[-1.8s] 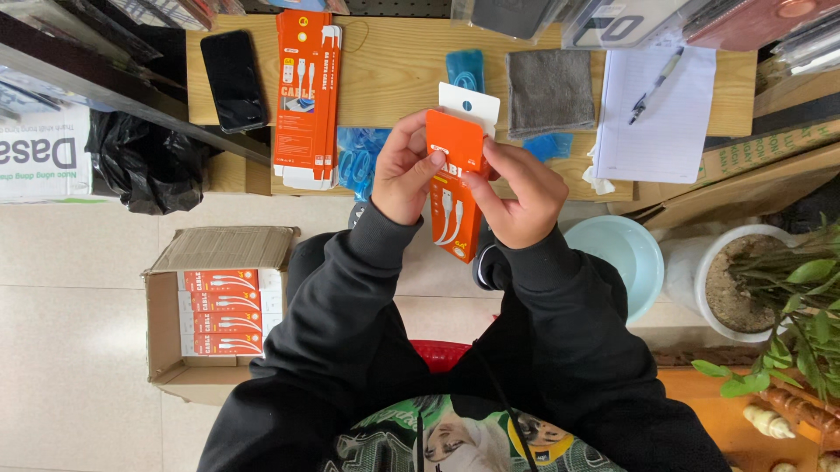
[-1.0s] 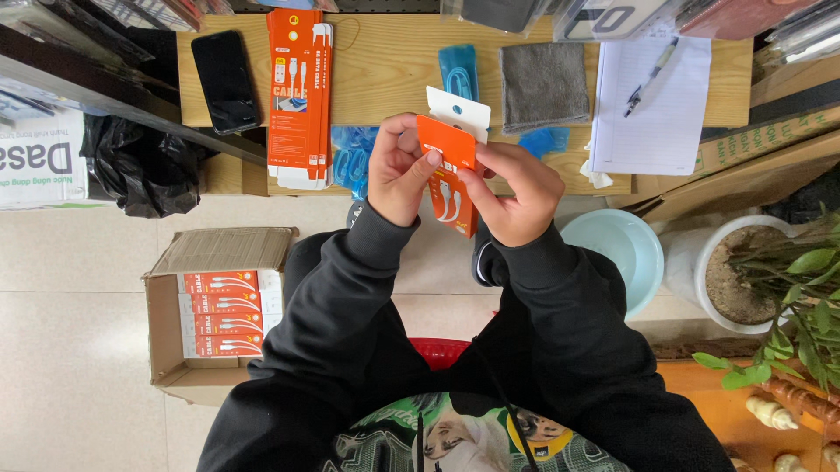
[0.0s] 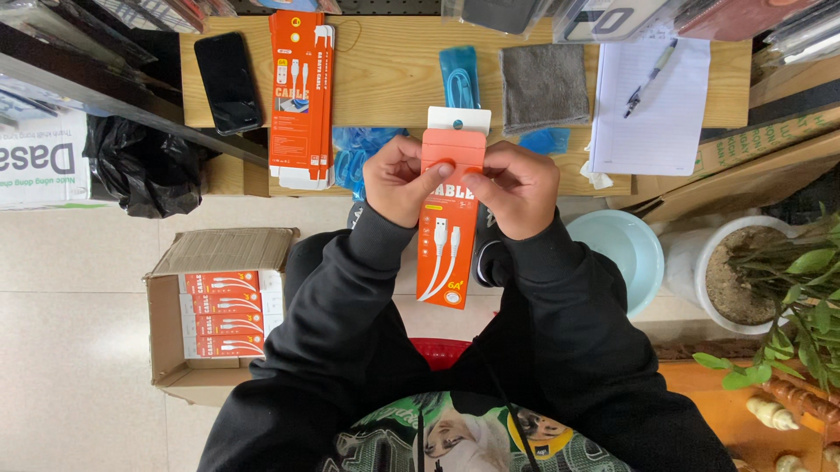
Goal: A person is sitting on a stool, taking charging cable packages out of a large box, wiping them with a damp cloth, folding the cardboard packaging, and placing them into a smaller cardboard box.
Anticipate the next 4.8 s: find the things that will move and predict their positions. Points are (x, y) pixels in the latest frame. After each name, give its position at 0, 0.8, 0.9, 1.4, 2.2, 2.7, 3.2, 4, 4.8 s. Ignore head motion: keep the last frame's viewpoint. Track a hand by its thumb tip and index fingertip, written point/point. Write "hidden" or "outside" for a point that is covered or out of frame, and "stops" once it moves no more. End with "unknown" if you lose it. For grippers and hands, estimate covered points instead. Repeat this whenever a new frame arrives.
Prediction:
orange cable packaging box: (450, 207) (448, 198) (448, 197) (458, 189) (445, 188) (458, 158) (472, 169) (457, 195) (446, 163)
left hand: (447, 167)/(432, 157) (451, 168)/(436, 165) (452, 167)/(439, 162) (467, 176)/(457, 160) (448, 164)/(413, 143) (459, 171)/(429, 149) (463, 176)/(461, 173) (471, 183)/(462, 169) (457, 176)/(450, 184)
right hand: (460, 171)/(470, 171) (459, 172)/(464, 169) (460, 170)/(464, 168) (468, 162)/(470, 153) (473, 168)/(485, 145) (482, 157)/(494, 134) (480, 166)/(488, 149) (474, 161)/(480, 158) (489, 187)/(472, 172)

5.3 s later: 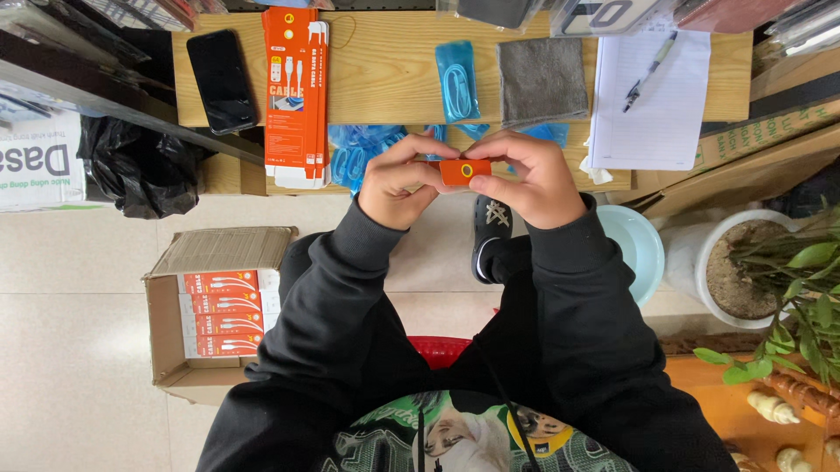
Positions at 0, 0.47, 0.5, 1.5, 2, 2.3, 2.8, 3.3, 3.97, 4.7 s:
orange cable packaging box: (459, 170) (460, 170) (460, 169) (449, 179) (450, 185) (452, 193) (459, 182) (451, 181) (449, 190) (446, 201)
left hand: (457, 182)/(454, 189) (458, 188)/(451, 181) (458, 189)/(450, 182) (450, 177)/(450, 174) (449, 174)/(452, 177) (452, 177)/(454, 179) (449, 177)/(453, 178) (443, 178)/(442, 178) (439, 174)/(441, 175) (447, 186)/(441, 184)
right hand: (468, 184)/(468, 157) (469, 180)/(471, 160) (468, 179)/(471, 160) (460, 175)/(458, 178) (458, 170)/(455, 180) (462, 171)/(459, 185) (462, 177)/(460, 181) (461, 172)/(455, 178) (458, 176)/(457, 185) (454, 183)/(448, 188)

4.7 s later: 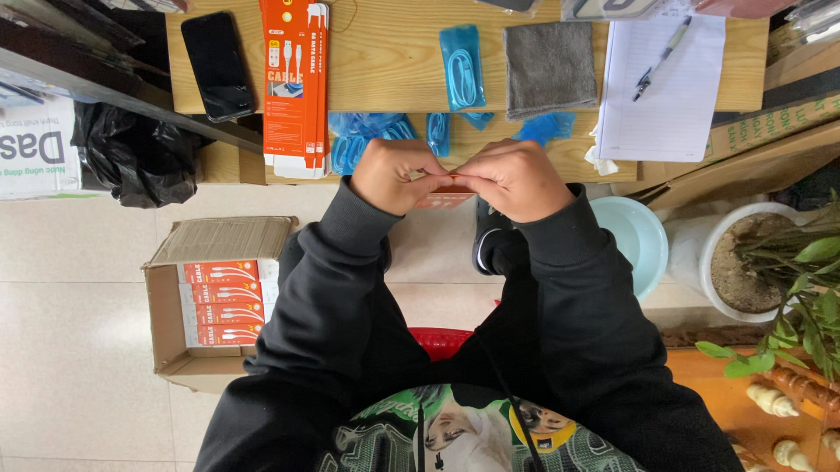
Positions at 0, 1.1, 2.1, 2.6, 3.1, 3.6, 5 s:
orange cable packaging box: (450, 193) (450, 183) (448, 192) (449, 185) (418, 150) (388, 148) (429, 139)
cable in blue plastic bag: (462, 67) (462, 67) (462, 67) (462, 67) (462, 67) (461, 64) (533, 127)
left hand: (452, 177)/(446, 176) (449, 168)/(449, 165) (450, 166)/(452, 169) (441, 152)/(458, 142) (385, 112)/(396, 97) (351, 104)/(372, 93) (439, 148)/(451, 123)
right hand: (459, 174)/(453, 180) (463, 170)/(463, 174) (470, 165)/(464, 178) (496, 136)/(480, 142) (513, 112)/(511, 86) (456, 90)/(467, 66) (492, 140)/(519, 123)

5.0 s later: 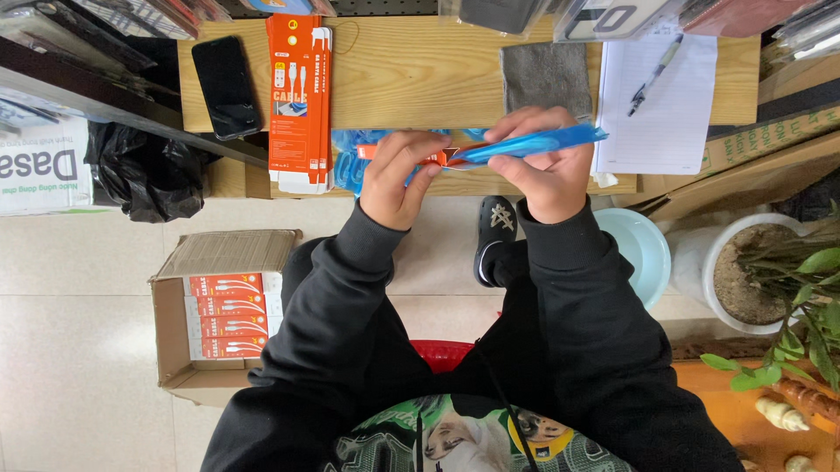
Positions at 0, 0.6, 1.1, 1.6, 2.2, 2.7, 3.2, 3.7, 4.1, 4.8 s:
orange cable packaging box: (427, 156) (431, 163) (447, 157) (455, 157) (460, 164) (455, 192) stops
cable in blue plastic bag: (528, 144) (506, 164) (490, 159) hidden hidden hidden hidden hidden hidden hidden
left hand: (437, 164)/(448, 140) (438, 167)/(452, 147) (429, 160)/(445, 138) (428, 158)/(444, 135) (430, 162)/(448, 140) (452, 185)/(456, 181) (439, 193)/(440, 186) (443, 185)/(444, 192) (443, 187)/(444, 185) (440, 188)/(439, 186)
right hand: (488, 157)/(514, 141) (487, 172)/(486, 162) (480, 165)/(483, 143) (483, 159)/(484, 145) (487, 154)/(480, 150) (462, 180)/(465, 192) (466, 176)/(465, 193) (461, 176)/(463, 196) (467, 177)/(467, 194) (462, 185)/(464, 187)

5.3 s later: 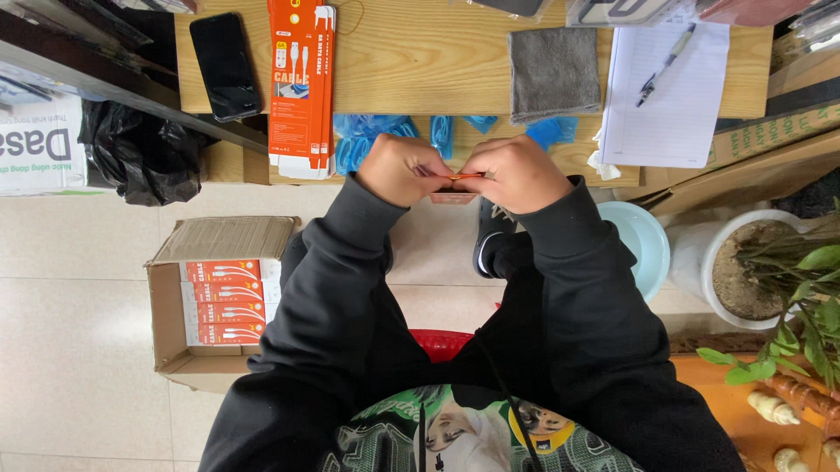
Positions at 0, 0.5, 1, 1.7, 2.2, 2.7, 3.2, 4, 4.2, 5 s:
orange cable packaging box: (454, 190) (455, 181) (450, 157) (457, 165) (457, 181) (453, 188) (450, 185) (453, 176) (455, 174) (461, 168)
left hand: (449, 177)/(447, 176) (446, 156)/(454, 127) (439, 136)/(431, 107) (435, 135)/(427, 103) (436, 153)/(436, 127) (440, 160)/(441, 131) (444, 155)/(444, 130) (450, 152)/(433, 124) (450, 154)/(435, 134) (461, 163)/(452, 137)
right hand: (465, 175)/(468, 184) (484, 144)/(475, 153) (509, 117)/(515, 107) (477, 138)/(494, 108) (473, 153)/(485, 118) (468, 161)/(476, 127) (463, 157)/(464, 135) (474, 151)/(475, 143) (472, 151)/(473, 141) (468, 149)/(470, 132)

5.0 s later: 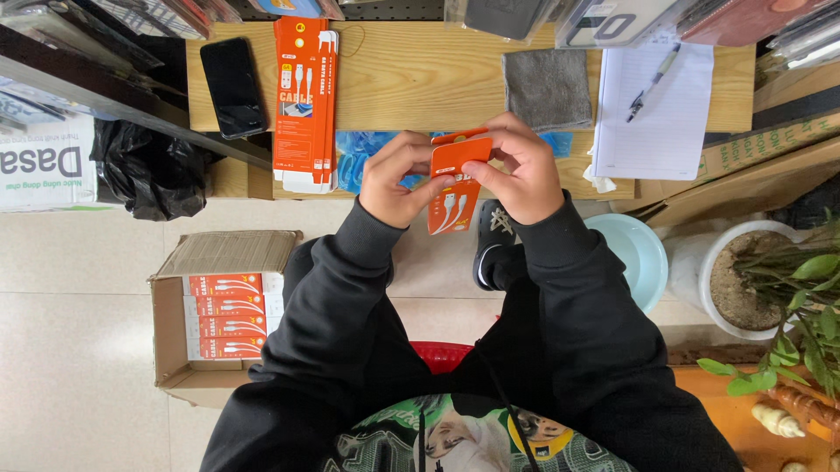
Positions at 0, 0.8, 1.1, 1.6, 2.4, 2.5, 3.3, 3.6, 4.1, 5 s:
orange cable packaging box: (457, 181) (457, 184) (453, 181) (444, 190) (444, 183) (445, 183) (447, 195) (445, 189) (446, 181) (449, 180)
left hand: (456, 176)/(448, 152) (457, 176)/(449, 161) (449, 165)/(442, 159) (450, 161)/(446, 162) (443, 159)/(443, 158) (443, 158)/(443, 159) (457, 174)/(457, 163) stops
right hand: (463, 163)/(465, 147) (458, 172)/(457, 139) (462, 161)/(464, 130) (471, 150)/(471, 156) (453, 164)/(453, 136) (454, 164)/(453, 136) (457, 161)/(455, 144) (457, 167)/(452, 147) (461, 163)/(455, 143) (455, 170)/(456, 151)

